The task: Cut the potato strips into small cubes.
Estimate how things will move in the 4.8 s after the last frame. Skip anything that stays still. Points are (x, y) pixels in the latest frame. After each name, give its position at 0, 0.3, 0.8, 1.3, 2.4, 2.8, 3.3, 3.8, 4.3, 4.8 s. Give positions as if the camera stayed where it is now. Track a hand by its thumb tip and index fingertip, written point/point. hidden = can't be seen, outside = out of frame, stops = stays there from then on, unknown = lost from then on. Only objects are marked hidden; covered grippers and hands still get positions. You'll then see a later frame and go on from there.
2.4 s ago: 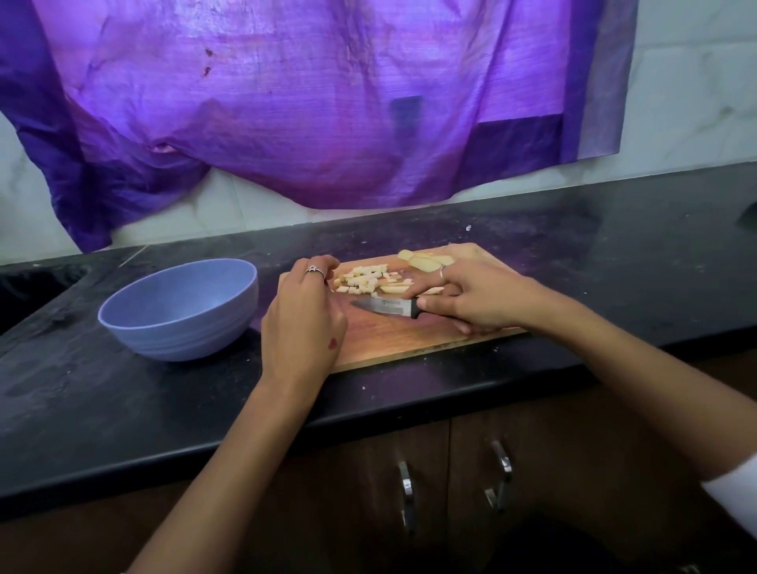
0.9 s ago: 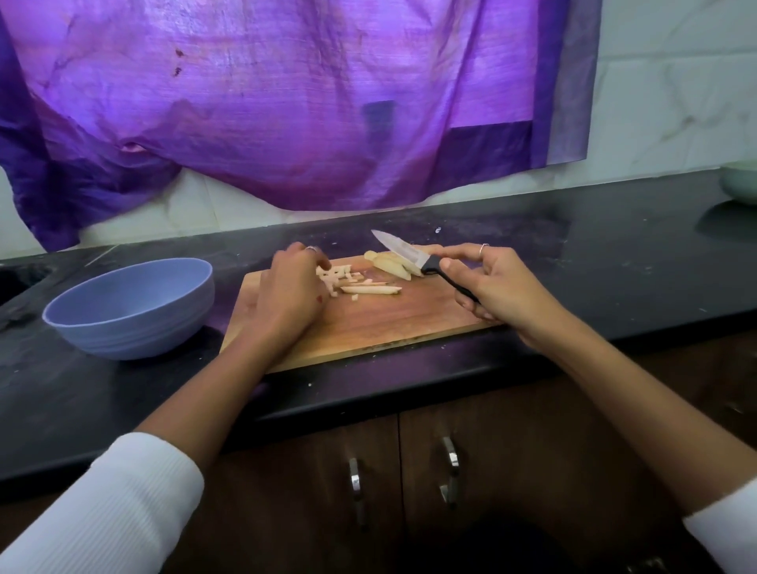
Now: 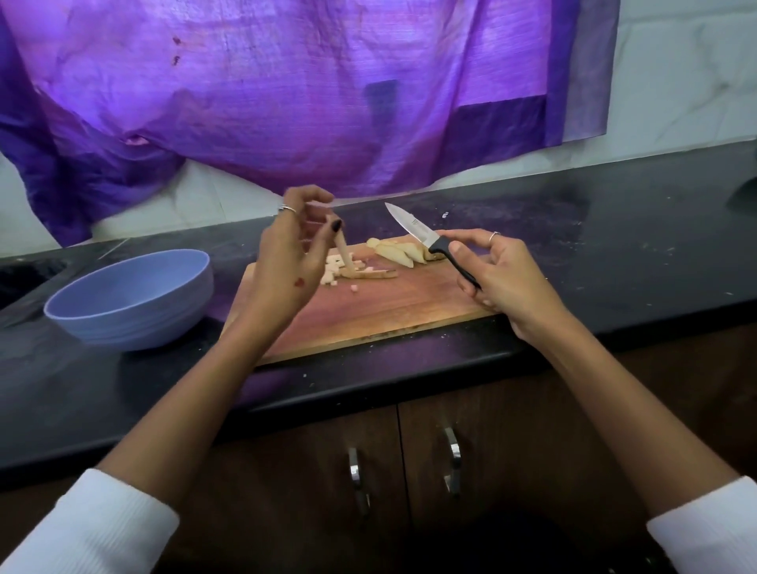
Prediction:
black-handled paring knife: (436, 243) (403, 285) (386, 294) (368, 308) (365, 301) (353, 306) (351, 312) (352, 313) (353, 319) (347, 318)
pale potato strip: (342, 246) (292, 294) (322, 297) (335, 308) (335, 311) (335, 311) (338, 311) (336, 310) (336, 310) (326, 316)
left hand: (336, 219)/(332, 201) (266, 262)/(261, 256) (284, 274)/(276, 267) (303, 313)/(298, 312) (305, 316)/(308, 313) (308, 316)/(309, 314) (307, 315)/(309, 315) (309, 313)/(309, 314) (309, 314)/(309, 314) (294, 322)/(288, 323)
right hand: (452, 241)/(436, 232) (414, 285)/(400, 270) (392, 297)/(382, 277) (377, 318)/(375, 318) (373, 309)/(362, 290) (358, 311)/(356, 296) (355, 317)/(349, 300) (355, 320)/(342, 292) (357, 324)/(342, 298) (352, 328)/(343, 311)

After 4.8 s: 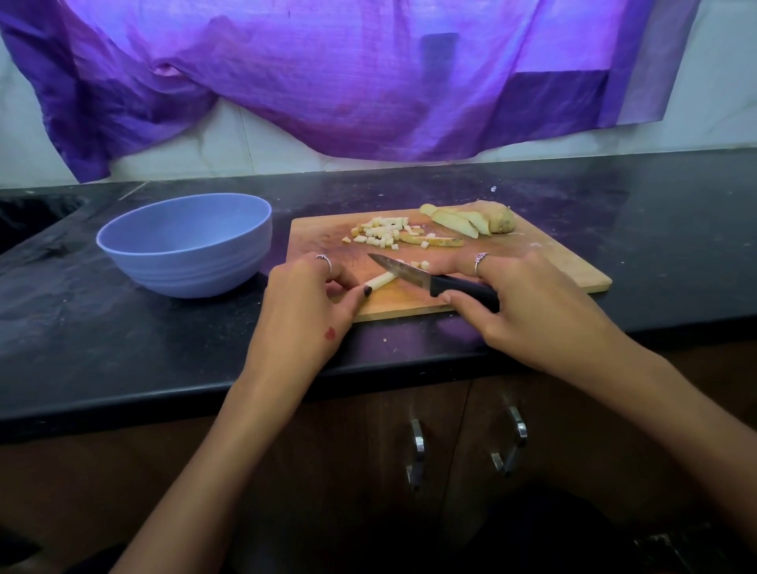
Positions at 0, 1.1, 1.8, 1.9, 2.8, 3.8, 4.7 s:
black-handled paring knife: (432, 283) (414, 280) (417, 289) (410, 285) (392, 286) (391, 291) (384, 293)
left hand: (367, 282)/(359, 283) (366, 281)/(358, 288) (367, 282)/(357, 294) (368, 282)/(358, 296) (362, 286)/(360, 296) (359, 288)/(357, 300) (362, 289)/(356, 294)
right hand: (439, 294)/(426, 274) (418, 284)/(401, 259) (424, 297)/(407, 266) (416, 291)/(394, 260) (393, 285)/(375, 257) (392, 293)/(381, 266) (386, 293)/(373, 261)

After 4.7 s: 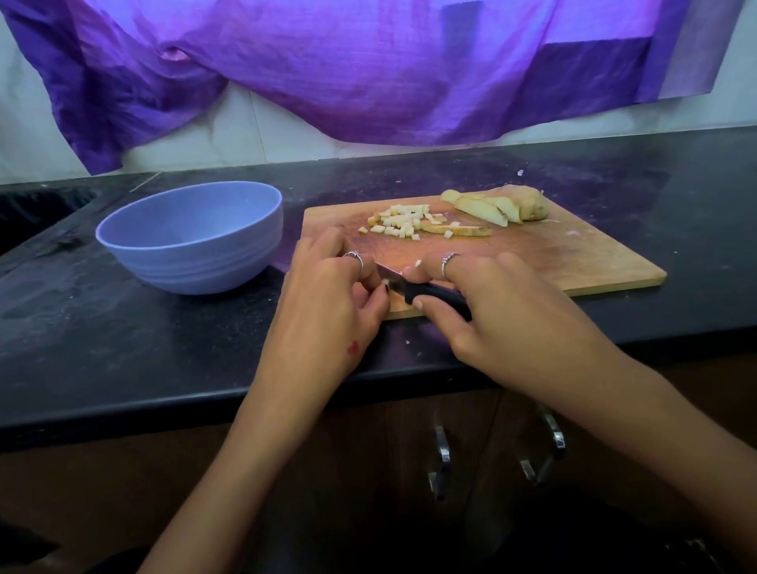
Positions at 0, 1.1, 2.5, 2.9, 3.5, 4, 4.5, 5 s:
black-handled paring knife: (406, 289) (450, 236) (532, 201) (509, 246) (452, 250) (456, 257) (461, 243) (452, 253)
potato strip with brown skin: (457, 230) (457, 230) (432, 247) (410, 256) (402, 249) (406, 252) stops
left hand: (381, 284)/(374, 289) (349, 228)/(364, 203) (425, 253)/(422, 253) (393, 270)/(390, 254) (399, 273)/(409, 250) (396, 274)/(408, 255) (396, 274)/(408, 253) (396, 273)/(408, 248)
right hand: (408, 290)/(393, 254) (471, 239)/(458, 219) (557, 213)/(548, 200) (535, 262)/(519, 226) (477, 252)/(446, 232) (489, 258)/(453, 246) (482, 250)/(448, 223) (480, 258)/(444, 230)

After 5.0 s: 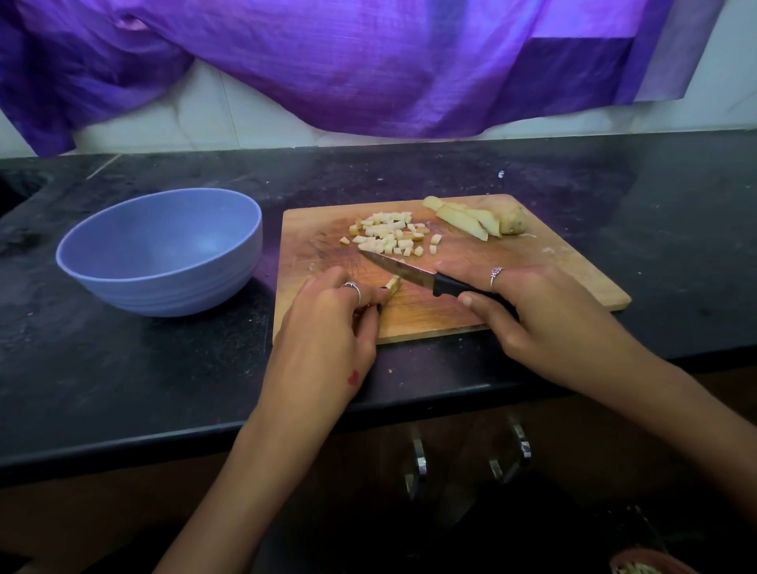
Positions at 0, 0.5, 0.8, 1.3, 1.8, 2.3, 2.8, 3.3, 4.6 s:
black-handled paring knife: (435, 282) (419, 286) (456, 292) (427, 291) (436, 305) (428, 302) (417, 296) (431, 310) (434, 304)
left hand: (379, 297)/(391, 271) (377, 298)/(389, 275) (379, 298)/(391, 275) (377, 295)/(385, 278) (378, 297)/(386, 280) (378, 297)/(382, 287) (379, 298)/(383, 295) (375, 296)/(382, 295) (384, 293)/(380, 307)
right hand: (462, 290)/(428, 256) (434, 291)/(403, 254) (483, 304)/(447, 280) (445, 306)/(413, 278) (449, 313)/(424, 290) (441, 312)/(418, 285) (435, 305)/(404, 281) (445, 325)/(412, 293) (450, 318)/(418, 282)

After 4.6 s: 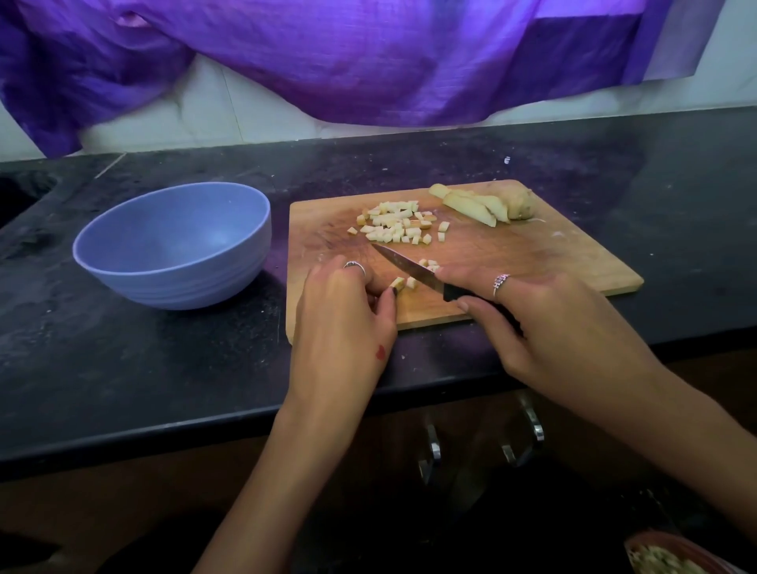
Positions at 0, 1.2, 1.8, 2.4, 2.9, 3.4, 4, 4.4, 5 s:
black-handled paring knife: (445, 289) (430, 302) (436, 306) (418, 309) (509, 278) (442, 230) (554, 190) (567, 187) (567, 186)
thick potato slice: (470, 208) (470, 208) (470, 208) (470, 208) (470, 208) (470, 208) (470, 208) (485, 218) (495, 219)
left hand: (394, 280)/(390, 295) (385, 285)/(392, 285) (384, 286)/(388, 285) (382, 288)/(386, 288) (382, 240)/(368, 256) (347, 226)/(353, 223) (464, 201)/(468, 184) (469, 218)/(498, 216) (487, 210)/(487, 217)
right hand: (461, 303)/(428, 268) (433, 299)/(402, 264) (445, 314)/(412, 272) (419, 308)/(390, 262) (531, 280)/(518, 274) (458, 224)/(441, 208) (571, 199)/(566, 191) (585, 194)/(580, 191) (585, 191)/(577, 188)

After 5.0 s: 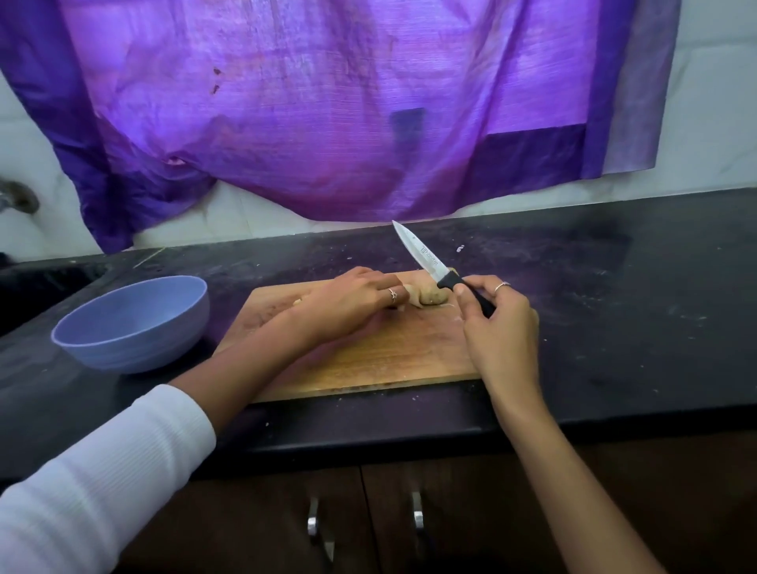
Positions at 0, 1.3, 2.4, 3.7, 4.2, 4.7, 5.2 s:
black-handled paring knife: (446, 278) (393, 292) (332, 363) (326, 346) (321, 362) (333, 374) (330, 360)
thick potato slice: (400, 304) (334, 356) (306, 355) (316, 355) stops
left hand: (389, 297)/(395, 302) (328, 355)/(339, 340) (329, 363)/(322, 347) (326, 370)/(320, 327) (325, 373)/(319, 331) (326, 373)/(316, 329) (329, 371)/(318, 338)
right hand: (457, 283)/(460, 279) (392, 319)/(403, 302) (336, 360)/(325, 327) (318, 348)/(325, 349) (317, 362)/(327, 380) (324, 396)/(341, 380) (322, 370)/(333, 374)

